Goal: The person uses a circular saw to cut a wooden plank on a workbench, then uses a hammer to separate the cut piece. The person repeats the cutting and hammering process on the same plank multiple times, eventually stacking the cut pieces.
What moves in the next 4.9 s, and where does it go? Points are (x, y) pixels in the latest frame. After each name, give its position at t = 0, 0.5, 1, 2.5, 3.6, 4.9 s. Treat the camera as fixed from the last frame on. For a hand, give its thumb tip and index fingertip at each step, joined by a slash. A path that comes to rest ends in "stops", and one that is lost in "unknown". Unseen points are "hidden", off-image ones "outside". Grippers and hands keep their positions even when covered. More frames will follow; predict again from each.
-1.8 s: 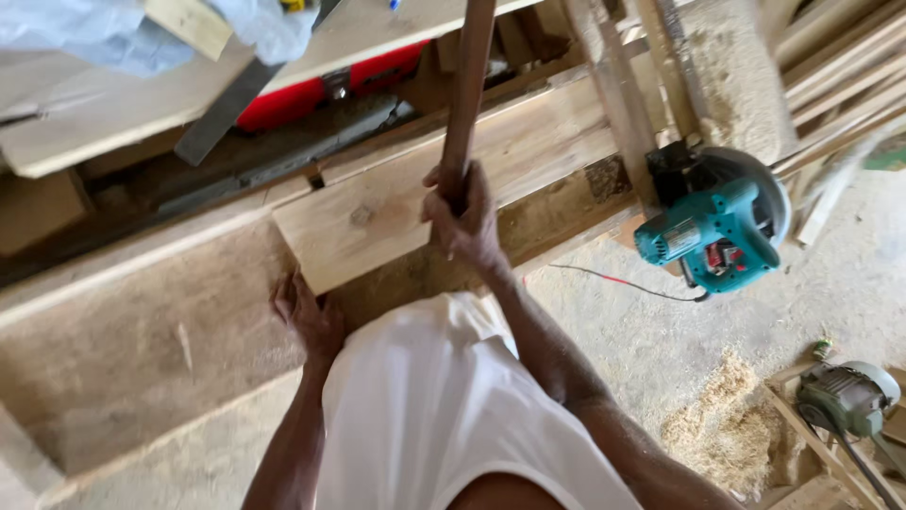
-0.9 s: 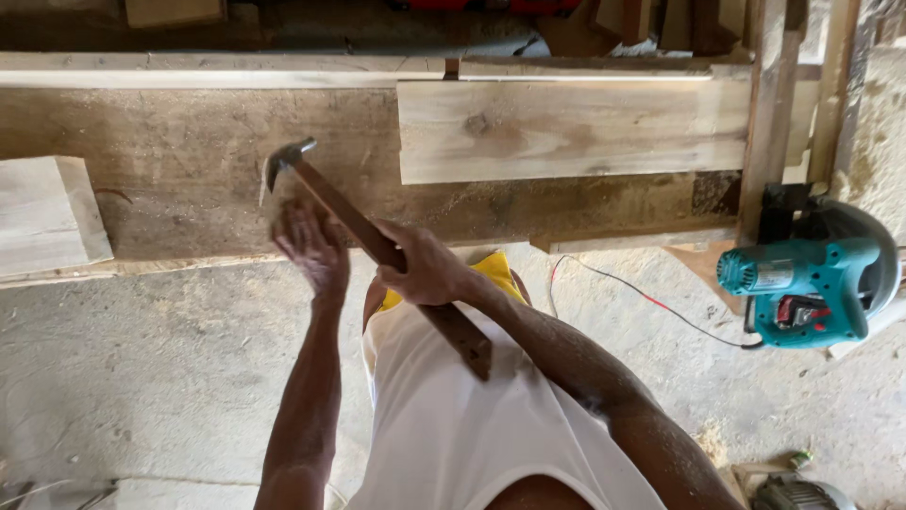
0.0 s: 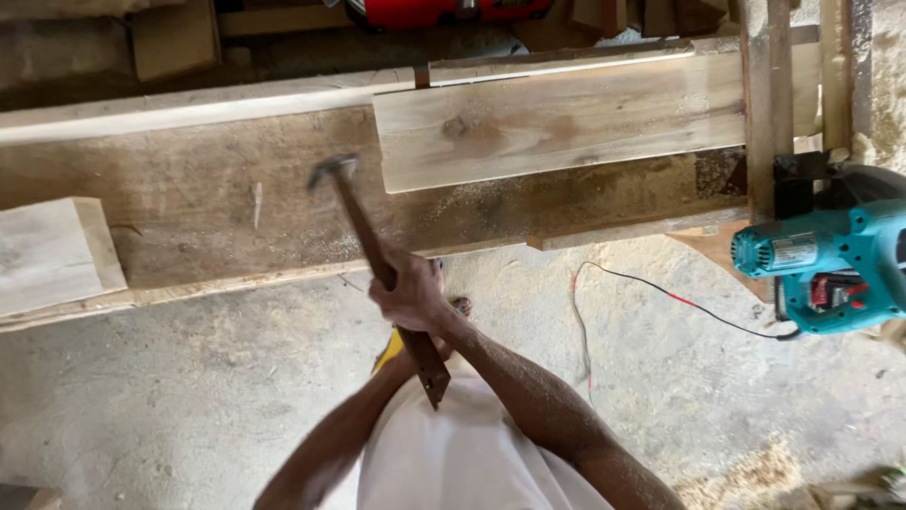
claw hammer with wooden handle: (382, 269) (407, 242) (510, 177) outside stops
teal circular saw: (835, 255) (835, 255) (835, 255) (860, 253) (863, 200) (855, 163)
wide pale wooden plank with a knot: (578, 122) (578, 122) (578, 122) (578, 122) (579, 113) (545, 124)
left hand: (449, 316)/(437, 295) (483, 312)/(473, 298) (512, 299)/(497, 291) (633, 158)/(665, 120) (642, 164)/(674, 112) (613, 179)/(655, 126)
right hand: (374, 289)/(371, 253) (394, 275)/(386, 252) (472, 245)/(463, 192) (866, 284)/(849, 289) (873, 220)/(832, 242) (860, 187)/(828, 211)

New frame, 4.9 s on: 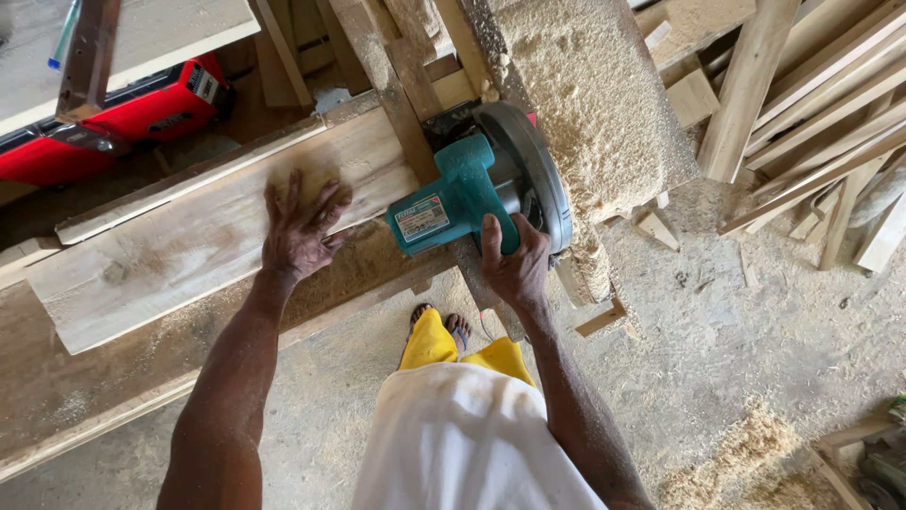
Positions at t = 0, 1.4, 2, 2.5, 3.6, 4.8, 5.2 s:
claw hammer with wooden handle: (92, 50) (92, 50) (92, 50) (92, 50) (124, 12) (6, 436) (2, 452)
teal circular saw: (481, 191) (520, 279) (521, 276) (542, 277) stops
wide pale wooden plank with a knot: (241, 234) (241, 234) (241, 234) (233, 216) (241, 224) stops
left hand: (352, 247)/(350, 192) (349, 246)/(347, 203) (351, 242)/(349, 196) (362, 216)/(357, 176) (265, 270)/(266, 229) (24, 361)/(10, 346) (2, 383)/outside
right hand: (487, 216)/(497, 238) (530, 322)/(535, 329) (535, 316)/(542, 295) (273, 121)/(291, 102) (189, 16)/(201, 24) (67, 463)/(88, 414) (59, 473)/(87, 414)

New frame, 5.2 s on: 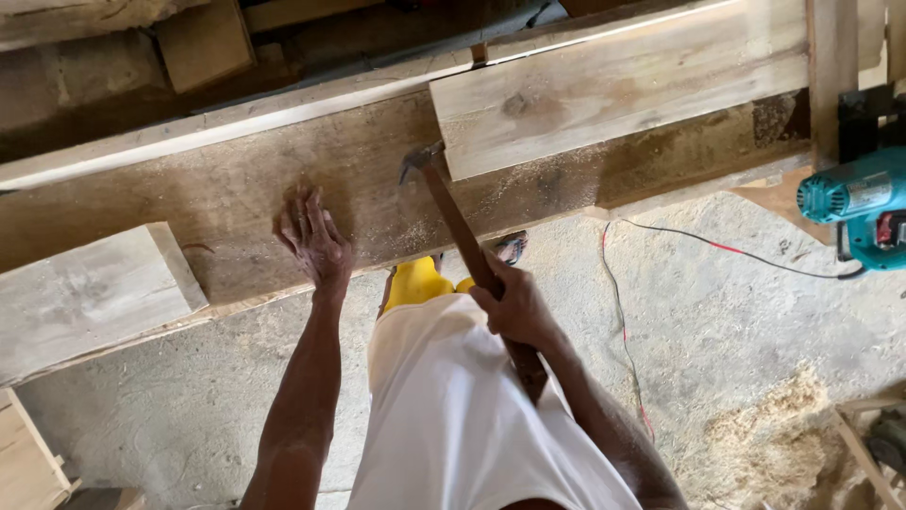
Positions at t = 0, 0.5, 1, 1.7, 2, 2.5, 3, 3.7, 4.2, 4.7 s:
claw hammer with wooden handle: (469, 255) (474, 261) (480, 258) (405, 184) stops
teal circular saw: (864, 201) (864, 201) (864, 201) (864, 201) (864, 201) (871, 179) (857, 184) (873, 131) (874, 107) (880, 89)
left hand: (322, 208)/(315, 184) (322, 208)/(317, 189) (303, 211)/(282, 187) (551, 112)/(548, 81) (702, 124)/(721, 77) (707, 102)/(746, 50) (727, 101)/(747, 59) (718, 100)/(739, 50) (733, 99)/(747, 48) (713, 103)/(750, 45)
right hand: (470, 290)/(476, 243) (470, 293)/(463, 259) (473, 291)/(467, 260) (470, 222)/(462, 210) (684, 250)/(687, 240) outside outside/(882, 222) outside/(880, 184) outside/(871, 162) outside/(870, 140)

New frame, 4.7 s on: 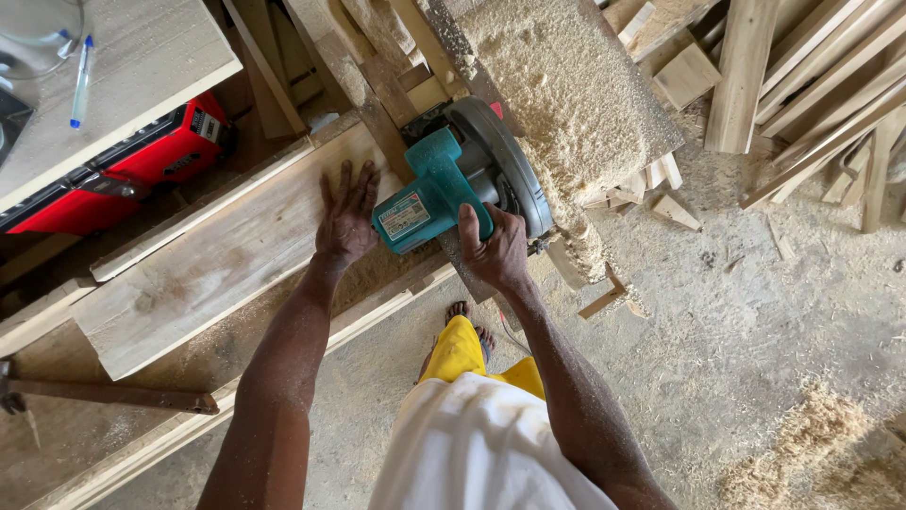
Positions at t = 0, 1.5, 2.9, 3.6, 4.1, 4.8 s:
claw hammer with wooden handle: (105, 394) (105, 394) (105, 394) (105, 394) (97, 381) (150, 414)
teal circular saw: (464, 181) (506, 255) (502, 239) (500, 251) stops
left hand: (390, 216)/(377, 167) (386, 227)/(371, 179) (402, 206)/(384, 154) (239, 447)/(244, 431) (296, 480)/(304, 469) (291, 464)/(297, 455)
right hand: (463, 210)/(471, 232) (509, 308)/(519, 326) (531, 260)/(536, 267) (175, 410)/(155, 377) (149, 386)/(149, 367) (138, 456)/(151, 455)

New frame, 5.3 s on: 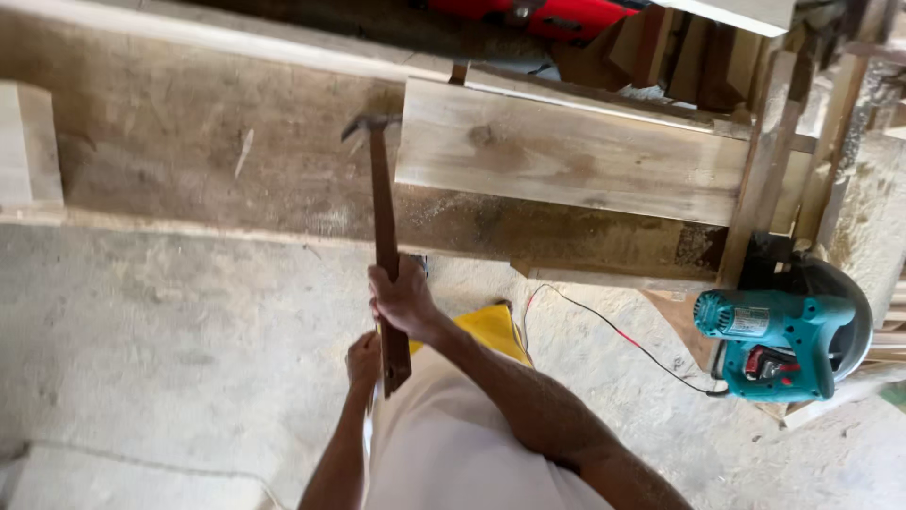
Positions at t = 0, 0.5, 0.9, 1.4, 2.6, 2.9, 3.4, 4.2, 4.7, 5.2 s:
claw hammer with wooden handle: (386, 249) (339, 182) (408, 207) stops
teal circular saw: (784, 334) (784, 334) (784, 334) (796, 332) (794, 299) (798, 286) (797, 276) (804, 263) (805, 253) (802, 243)
left hand: (385, 333)/(385, 332) (397, 331)/(392, 326) (585, 255)/(588, 241) (660, 217)/(681, 185) (656, 219)/(672, 176) (663, 219)/(672, 175) (660, 220)/(669, 174) (646, 214)/(675, 173) (651, 215)/(682, 170) (660, 222)/(683, 172)
right hand: (363, 275)/(366, 292) (341, 229)/(345, 199) (697, 332)/(696, 325) (780, 361)/(797, 363) (778, 321)/(787, 315) (783, 309)/(788, 301) (786, 297)/(788, 289) (796, 284)/(796, 281) (804, 275)/(800, 273) (805, 266)/(789, 268)

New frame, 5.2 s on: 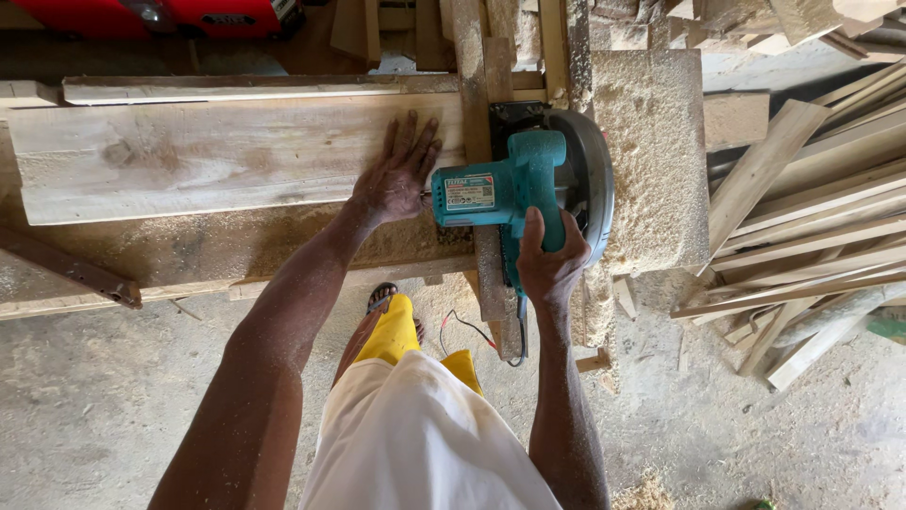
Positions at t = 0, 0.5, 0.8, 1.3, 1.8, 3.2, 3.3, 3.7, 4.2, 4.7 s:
teal circular saw: (527, 184) (525, 176) (525, 170) (524, 160) (524, 150) (522, 120) (522, 117) (523, 100) (519, 53) (528, 193)
right hand: (532, 209)/(534, 215) (534, 199)/(535, 207) (532, 193)/(533, 203) (530, 182)/(530, 193) (530, 171)/(530, 180) (528, 133)/(527, 146) (527, 129)/(526, 143) (526, 109)/(526, 126) (520, 40)/(524, 64) (533, 215)/(529, 218)

